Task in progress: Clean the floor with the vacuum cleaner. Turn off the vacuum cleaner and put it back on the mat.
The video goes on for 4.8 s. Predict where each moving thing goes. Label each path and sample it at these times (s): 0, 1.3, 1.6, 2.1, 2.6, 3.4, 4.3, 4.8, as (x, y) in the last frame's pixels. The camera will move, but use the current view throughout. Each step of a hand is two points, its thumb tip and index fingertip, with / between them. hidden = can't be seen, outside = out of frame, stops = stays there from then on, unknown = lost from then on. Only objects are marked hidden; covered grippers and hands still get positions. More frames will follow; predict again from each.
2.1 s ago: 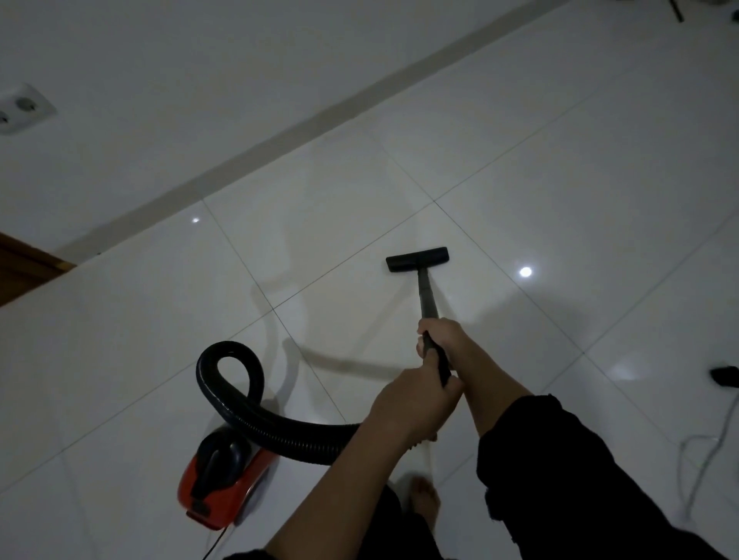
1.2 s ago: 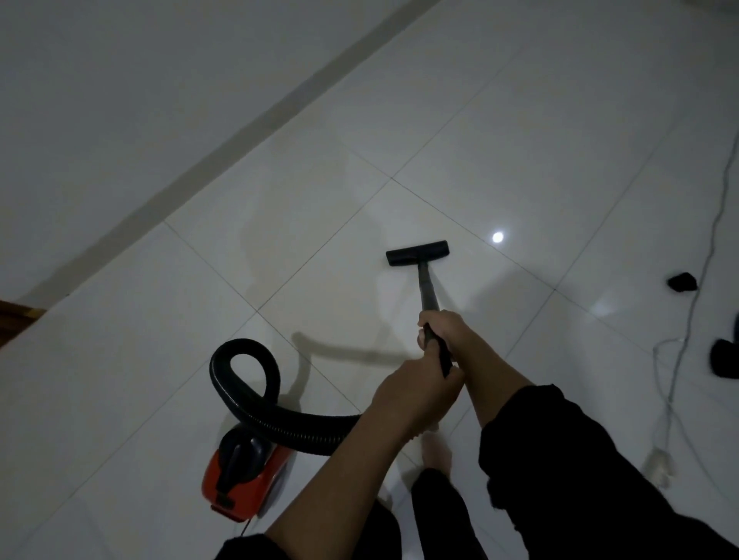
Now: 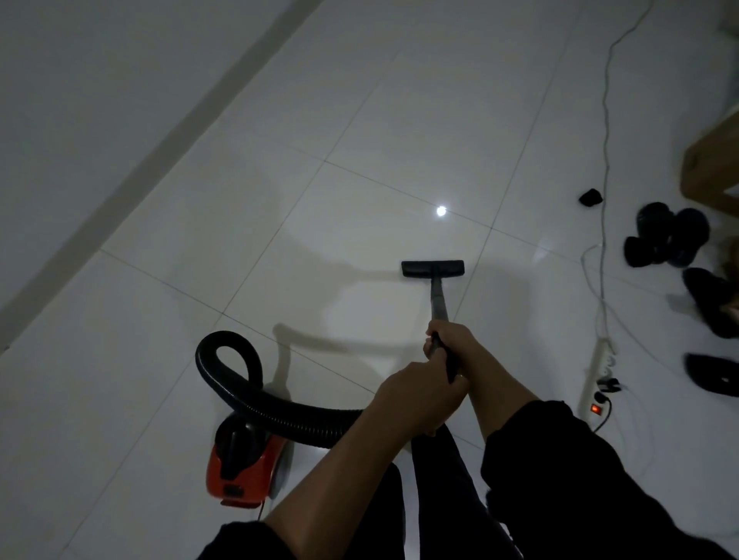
black vacuum wand with ribbed hose: (443, 346) (436, 383) (423, 337) (418, 274) (409, 253) (320, 276) (164, 395) (168, 406)
left hand: (458, 373)/(447, 349) (454, 414)/(442, 381) (440, 362)/(431, 335) (430, 284)/(426, 270) (417, 245)/(410, 236) (312, 281)/(288, 276) (111, 411)/(39, 435) unknown
right hand: (426, 338)/(429, 335) (417, 366)/(419, 364) (408, 330)/(411, 328) (404, 271)/(407, 266) (399, 249)/(401, 244) (335, 280)/(330, 261) (166, 402)/(147, 386) (205, 348)/(190, 332)

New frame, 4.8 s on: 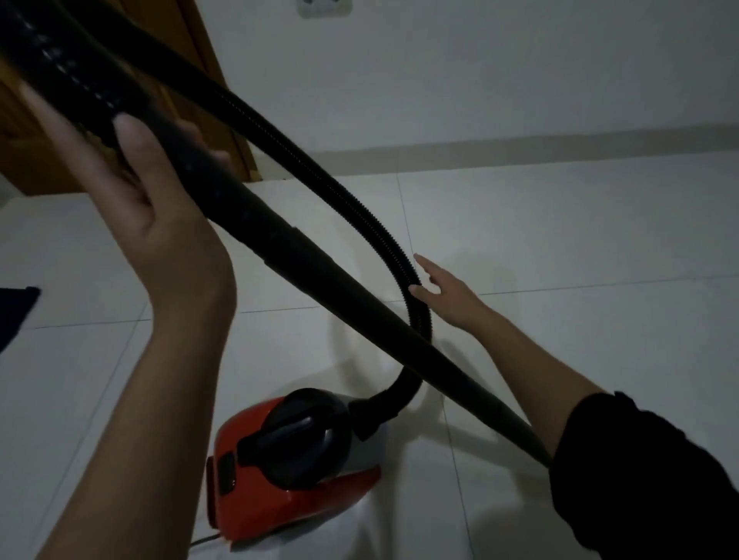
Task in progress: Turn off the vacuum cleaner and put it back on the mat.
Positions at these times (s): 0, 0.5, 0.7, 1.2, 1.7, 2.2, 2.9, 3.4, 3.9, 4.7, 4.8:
red and black canister vacuum cleaner: (298, 456) (298, 456) (298, 456) (298, 456) (298, 456) (298, 456) (298, 456) (298, 456) (298, 456) (260, 500) (259, 499)
black vacuum wand with ribbed hose: (325, 241) (302, 289) (322, 306) (359, 327) (351, 319) (315, 319) (278, 332) (274, 338) (282, 336) (269, 335) (267, 334)
right hand: (408, 285)/(413, 254) (403, 300)/(409, 263) (396, 304)/(398, 257) (381, 362)/(377, 266) (379, 356)/(384, 264) (346, 355)/(339, 274) (315, 361)/(298, 286) (311, 368)/(291, 289) (319, 364)/(299, 289) (307, 365)/(287, 291) (306, 363)/(287, 290)

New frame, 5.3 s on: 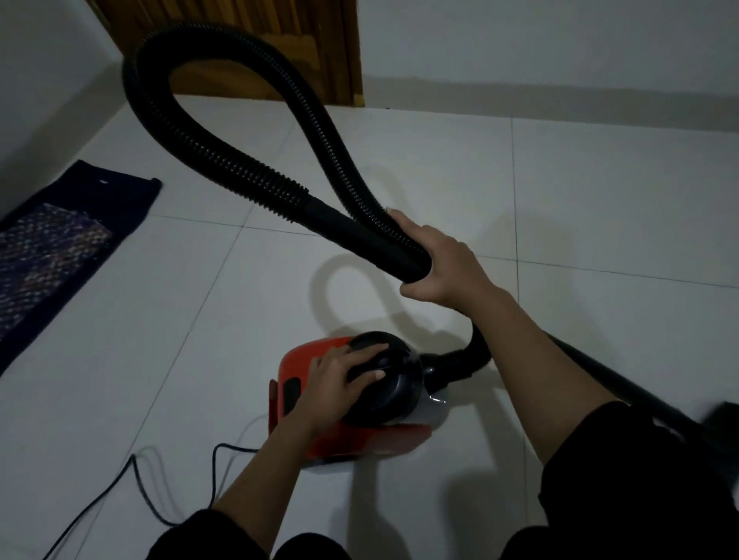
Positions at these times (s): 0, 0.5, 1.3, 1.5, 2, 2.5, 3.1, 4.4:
red and black canister vacuum cleaner: (360, 394) (150, 293) outside outside outside outside outside outside
black vacuum wand with ribbed hose: (369, 244) outside outside outside outside outside outside outside
left hand: (383, 367)/(390, 338) (147, 190)/(178, 156) outside outside outside outside outside outside
right hand: (403, 287)/(390, 207) outside outside outside outside outside outside outside

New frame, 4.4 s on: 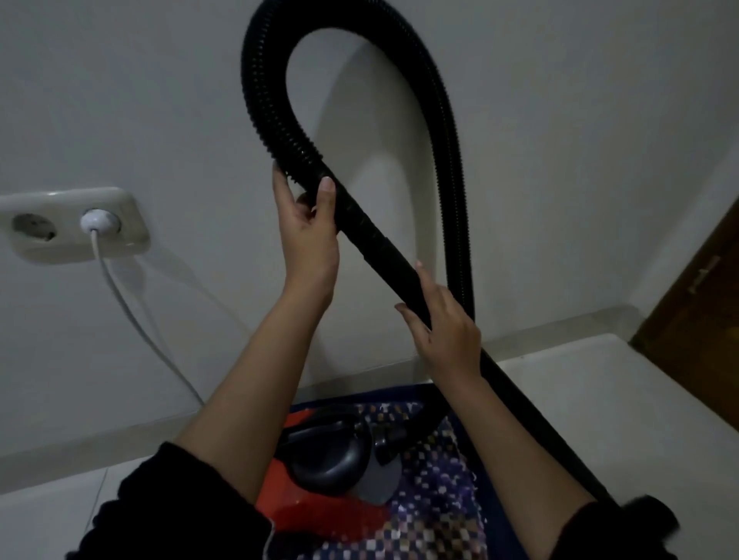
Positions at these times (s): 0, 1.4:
black vacuum wand with ribbed hose: (390, 263) (449, 93)
left hand: (327, 180)/(282, 152) (458, 93)/(432, 9)
right hand: (397, 301)/(416, 260) (436, 184)/(466, 134)

